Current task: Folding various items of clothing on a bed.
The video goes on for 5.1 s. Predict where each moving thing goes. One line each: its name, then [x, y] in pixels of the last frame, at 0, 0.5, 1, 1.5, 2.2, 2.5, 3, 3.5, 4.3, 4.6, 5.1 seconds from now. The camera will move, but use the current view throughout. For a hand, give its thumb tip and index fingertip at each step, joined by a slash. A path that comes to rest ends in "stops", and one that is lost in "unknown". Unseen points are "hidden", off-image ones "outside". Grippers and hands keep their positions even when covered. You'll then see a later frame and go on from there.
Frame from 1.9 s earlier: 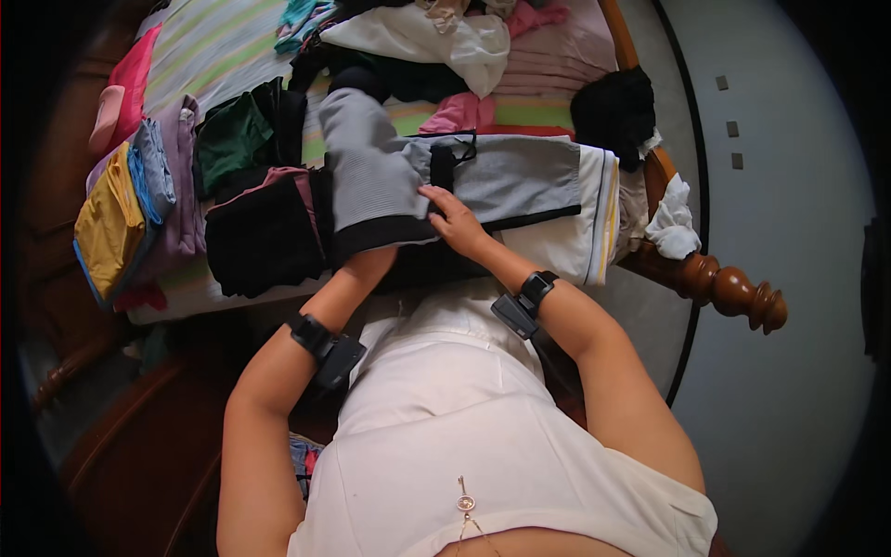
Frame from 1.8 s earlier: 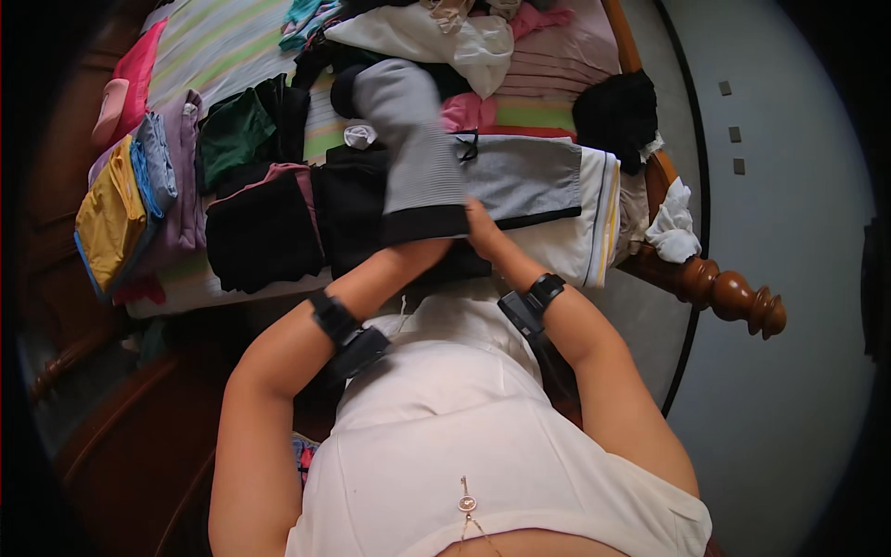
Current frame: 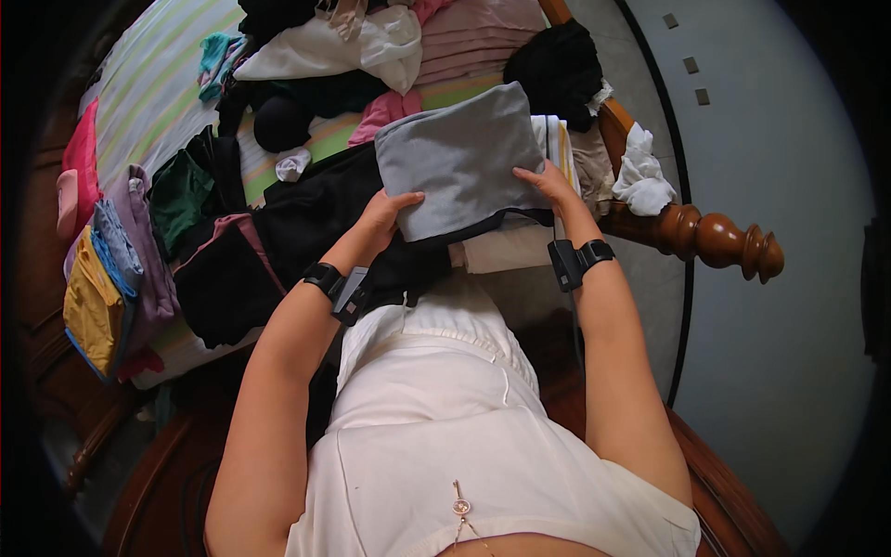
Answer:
grey pants with black stripe: [462, 162] [455, 164] [460, 203] [448, 208] [435, 208] [433, 210] [433, 209] [435, 211] [444, 214] [445, 207] [449, 207]
left hand: [421, 194]/[415, 186] [416, 192]/[407, 172] [393, 199]/[383, 171] [384, 218]/[374, 236] [384, 233]/[381, 246] [392, 234]/[390, 244] [381, 244]/[378, 250] [370, 237]/[369, 227] [370, 218]/[359, 205] [382, 215]/[377, 206] [413, 140]/[415, 124]
right hand: [514, 172]/[525, 161] [501, 189]/[508, 178] [511, 244]/[504, 236] [434, 144]/[430, 143] [414, 145]/[420, 141] [410, 133]/[411, 128] [413, 120]/[416, 116] [402, 130]/[413, 127] [406, 170]/[389, 148] [487, 167]/[483, 145] [512, 177]/[520, 162]

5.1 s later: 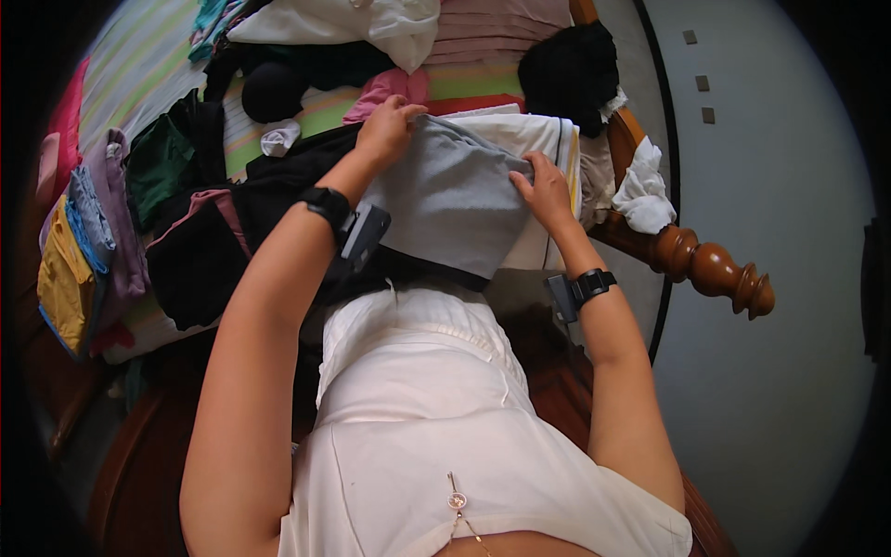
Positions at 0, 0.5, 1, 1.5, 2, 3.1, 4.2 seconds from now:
grey pants with black stripe: [445, 199] [450, 199] [461, 196] [474, 193] [534, 133] [544, 214] [508, 188]
folded white garment with yellow stripes: [540, 146] [540, 146] [540, 146] [540, 146] [540, 146] [540, 146] [444, 191]
left hand: [416, 124]/[420, 107] [403, 122]/[388, 112] [413, 184]/[409, 173] [441, 186]/[439, 167] [515, 156]/[521, 117] [488, 205]/[467, 185] [469, 144]/[452, 118]
right hand: [516, 176]/[526, 162] [540, 171]/[551, 153] [516, 211]/[550, 194] [515, 218]/[523, 207] [510, 201]/[515, 198] [526, 222]/[527, 206] [543, 156]/[564, 142]

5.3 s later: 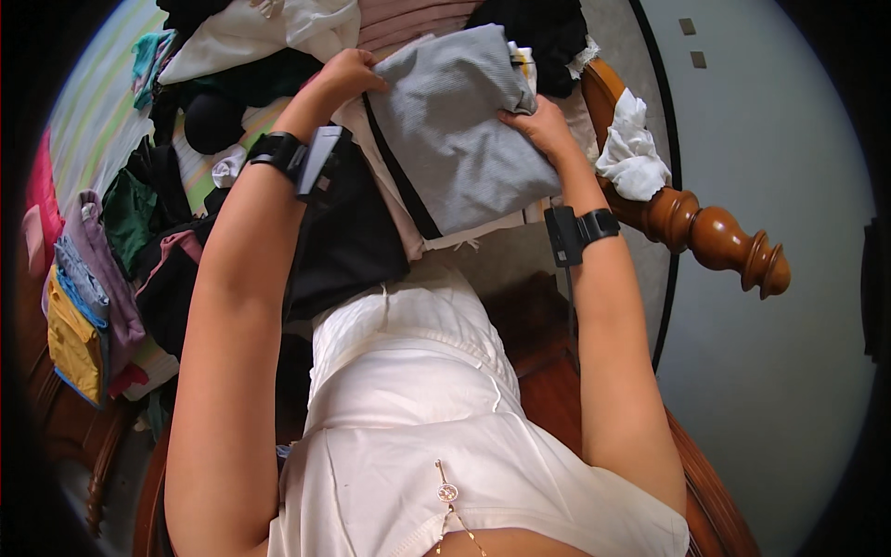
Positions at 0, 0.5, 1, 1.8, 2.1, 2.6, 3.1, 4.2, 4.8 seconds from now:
white pants with elastic waistband: [265, 32] [265, 32] [265, 32] [265, 32] [265, 32] [265, 32] [265, 32] [210, 187] [233, 193]
left hand: [387, 88]/[382, 72] [418, 175]/[439, 134] [419, 170]/[447, 133] [282, 242]/[268, 210] [228, 276]/[200, 254] [236, 279]/[194, 244] [235, 285]/[196, 246] [226, 240]/[228, 227] [290, 277]/[301, 257]
right hand: [499, 119]/[520, 101] [503, 163]/[512, 125] [560, 186]/[569, 165] [423, 207]/[406, 169] [416, 198]/[405, 169] [325, 143]/[321, 123] [356, 52]/[350, 33] [273, 288]/[272, 298] [261, 200]/[271, 189]

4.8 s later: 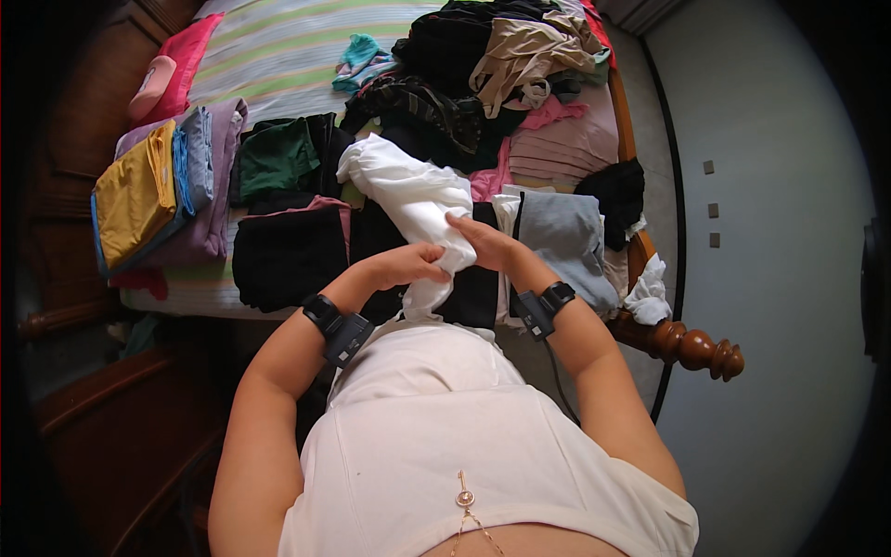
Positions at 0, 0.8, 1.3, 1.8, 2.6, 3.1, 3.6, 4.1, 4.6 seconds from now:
white pants with elastic waistband: [418, 206] [421, 219] [422, 242] [425, 245] [423, 277] [432, 268] [444, 266] [444, 226] [417, 54]
left hand: [445, 279]/[454, 272] [410, 213]/[428, 209] [409, 246]/[422, 243] [425, 261]/[436, 253] [408, 251]/[413, 240] [423, 247]/[431, 217] [432, 249]/[446, 230] [353, 173]/[354, 171] unknown
right hand: [448, 222]/[440, 221] [457, 253]/[442, 256] [449, 250]/[433, 247] [445, 262]/[437, 266] [435, 310]/[423, 307] [458, 218]/[455, 194] [476, 190]/[464, 185] [530, 158]/[524, 157] unknown

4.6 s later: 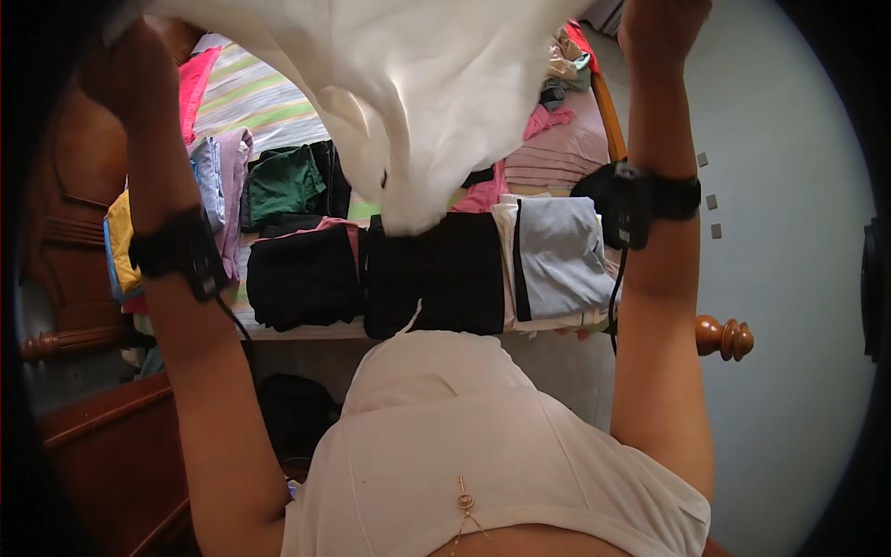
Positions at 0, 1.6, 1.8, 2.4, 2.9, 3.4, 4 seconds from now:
white pants with elastic waistband: [404, 77] [428, 196] [424, 189] [416, 173] [408, 177] [415, 145] [409, 133]
right hand: outside [493, 270]/[488, 263] [497, 258]/[496, 252] [517, 179]/[510, 172] [513, 182]/[504, 159] [516, 125]/[504, 124] [433, 141]/[430, 121]

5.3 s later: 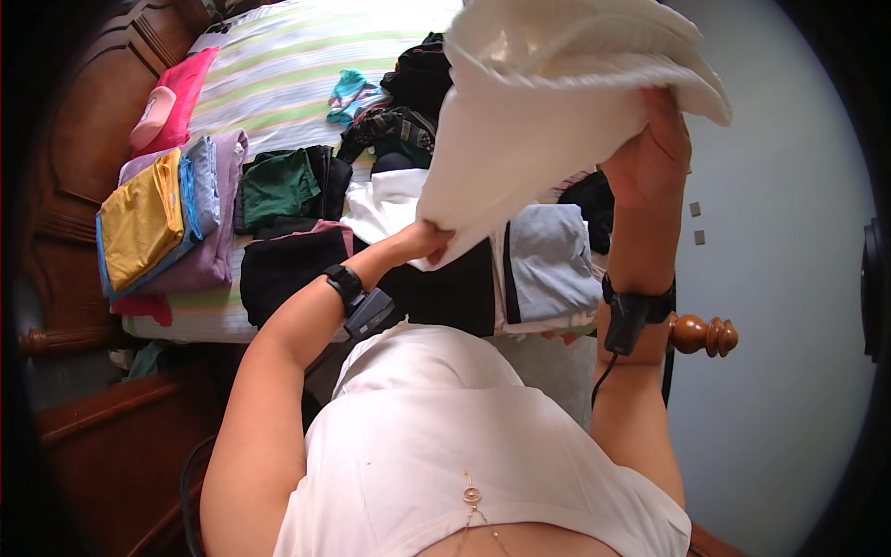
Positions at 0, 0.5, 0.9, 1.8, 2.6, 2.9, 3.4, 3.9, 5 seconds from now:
white pants with elastic waistband: [522, 132] [519, 152] [540, 159] [512, 157] [466, 60] [538, 106] [431, 221] [446, 216] [406, 236]
left hand: [444, 237]/[441, 246] [415, 166]/[407, 168] [428, 210]/[435, 197] [366, 149]/[387, 143] [256, 10]/outside [286, 99]/[291, 68] [375, 292]/[380, 290] [385, 287]/[379, 273] [352, 317]/[357, 316]
right hand: [658, 80]/[637, 44] [683, 121]/[661, 75] [693, 129]/[669, 82] [704, 124]/[679, 83] [738, 59]/[720, 35] [755, 157]/[737, 123] [544, 227]/[532, 216] [602, 208]/[591, 200] [456, 254]/[470, 233]

